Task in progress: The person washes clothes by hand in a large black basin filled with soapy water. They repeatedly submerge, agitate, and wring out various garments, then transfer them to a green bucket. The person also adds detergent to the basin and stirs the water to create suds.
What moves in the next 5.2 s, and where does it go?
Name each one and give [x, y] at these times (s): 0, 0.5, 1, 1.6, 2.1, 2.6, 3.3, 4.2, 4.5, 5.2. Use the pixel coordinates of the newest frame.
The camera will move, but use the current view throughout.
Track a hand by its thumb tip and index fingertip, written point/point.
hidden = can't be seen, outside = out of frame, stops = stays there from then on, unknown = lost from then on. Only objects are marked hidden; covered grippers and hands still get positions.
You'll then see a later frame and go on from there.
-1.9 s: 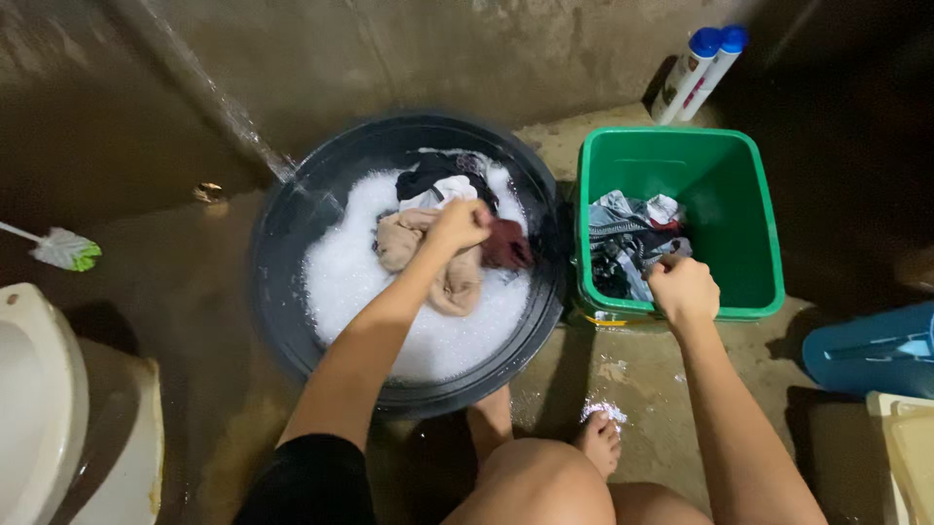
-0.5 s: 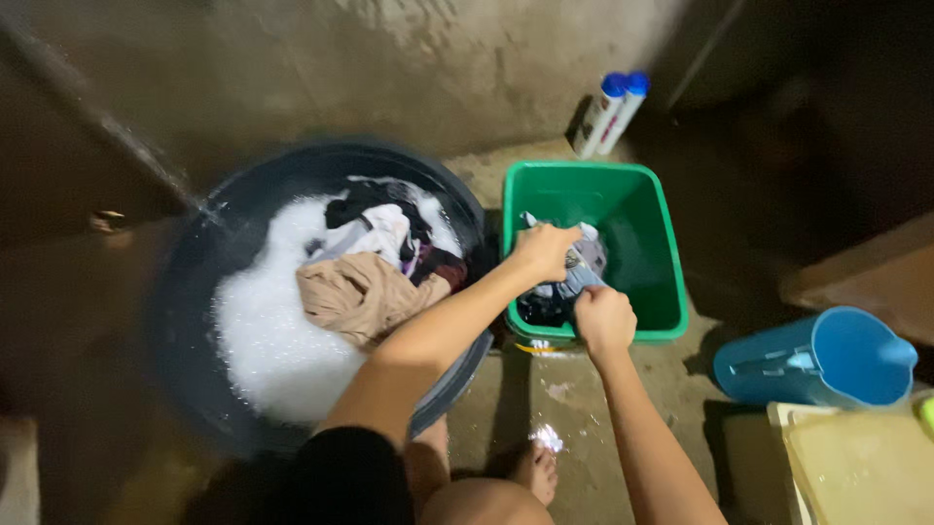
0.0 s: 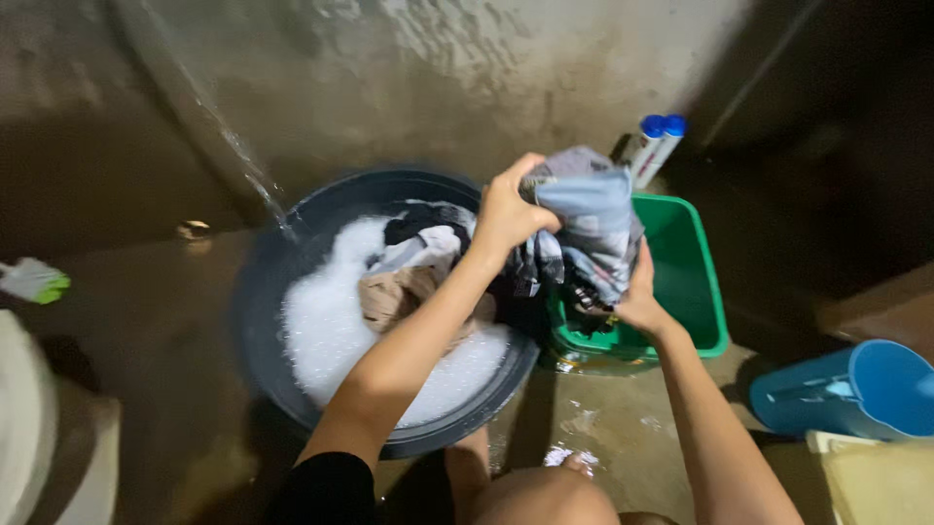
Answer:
green plastic bucket: [649, 280] [649, 280] [649, 280] [649, 280] [649, 280] [626, 268] [608, 265] [639, 275] [630, 284] [646, 231]
bundle of gray, blue and red clothes: [581, 230] [455, 222] [380, 297] [398, 364] stops
pale gray drawstring garment: hidden hidden [506, 290] [523, 269] [384, 315] [334, 347] stops
yellow-patterned and slate cloth bunch: hidden hidden hidden hidden [577, 301] [577, 301] [562, 282] [515, 180] [356, 294] [356, 294]
left hand: [554, 221]/[546, 167] [379, 249]/[365, 202] [344, 322]/[325, 295] [522, 328]/[508, 260] [363, 311]/[351, 310] [503, 248]/[503, 230] [571, 314]/[589, 294] [494, 207]/[518, 190] [453, 265]/[455, 259] [597, 273]/[578, 273]
right hand: [586, 309]/[628, 240] [512, 193]/[511, 182] [390, 306]/[397, 278] [523, 307]/[565, 255] [442, 316]/[429, 293] [607, 313]/[609, 302] [630, 319]/[636, 324] [621, 320]/[620, 312] [624, 332]/[632, 326] [640, 312]/[648, 302]

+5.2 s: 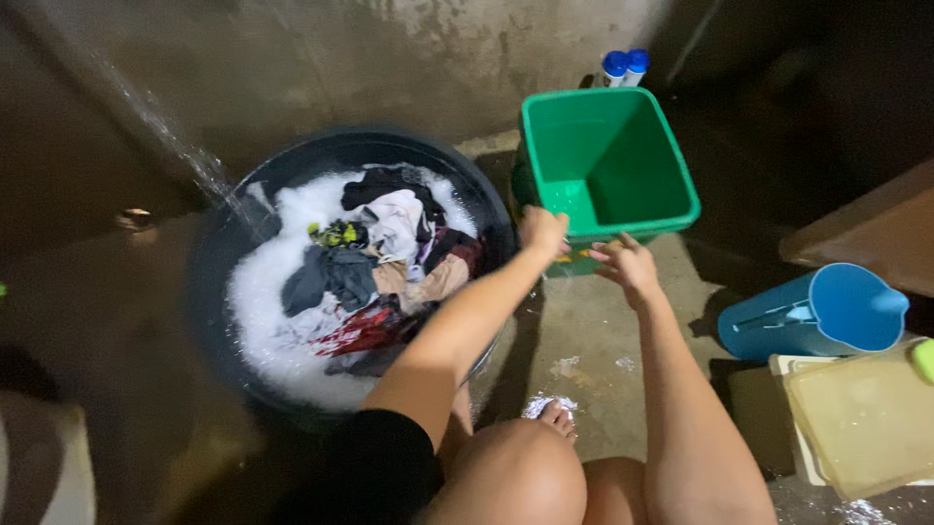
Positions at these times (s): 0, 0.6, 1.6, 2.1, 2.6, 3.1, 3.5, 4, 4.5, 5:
green plastic bucket: [606, 168] [573, 123] [474, 171] stops
bundle of gray, blue and red clothes: [362, 338] [362, 338] [371, 355] [363, 347] [357, 350] [300, 312] stops
white and black garment: [394, 219] [394, 219] [394, 219] [394, 219] [394, 219] [409, 239] [330, 245] [329, 260] [302, 242] [316, 240]
left hand: [561, 216]/[543, 219] [518, 146]/[478, 142] [415, 343]/[410, 297] [365, 296]/[355, 276] [391, 315]/[382, 281] [428, 246]/[425, 214] [304, 208]/[291, 208] [339, 265]/[320, 236] [350, 242]/[331, 218] [402, 282]/[398, 252]
right hand: [606, 247]/[615, 239] [600, 254]/[606, 239] [484, 284]/[461, 261] [411, 360]/[402, 303] [427, 336]/[432, 309] [402, 371]/[414, 343] [397, 288]/[401, 257] [404, 329]/[396, 290] [419, 342]/[430, 342] [383, 291]/[397, 256]

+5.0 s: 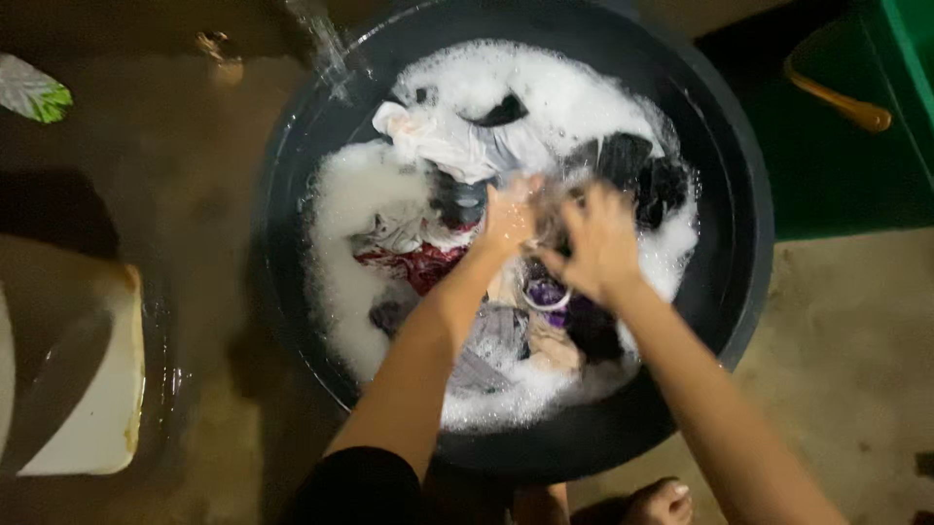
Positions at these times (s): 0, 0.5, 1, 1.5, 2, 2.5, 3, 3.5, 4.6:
bundle of gray, blue and red clothes: [467, 314] [467, 314] [405, 316] [419, 296] [422, 312] [441, 290] [450, 294] [446, 306] [419, 296]
left hand: [552, 235]/[562, 192] [524, 159]/[492, 111] [450, 266]/[433, 201] [449, 208]/[406, 160] [464, 341]/[473, 270] [485, 306]/[490, 250] [471, 308]/[481, 262] [493, 381]/[522, 323] [582, 198]/[578, 142]
right hand: [535, 252]/[570, 205] [581, 293]/[610, 289] [555, 299]/[585, 255] [524, 309]/[544, 264] [538, 317]/[534, 255] [552, 340]/[533, 271] [543, 376]/[522, 306] [584, 317]/[575, 276] [595, 322]/[607, 297]

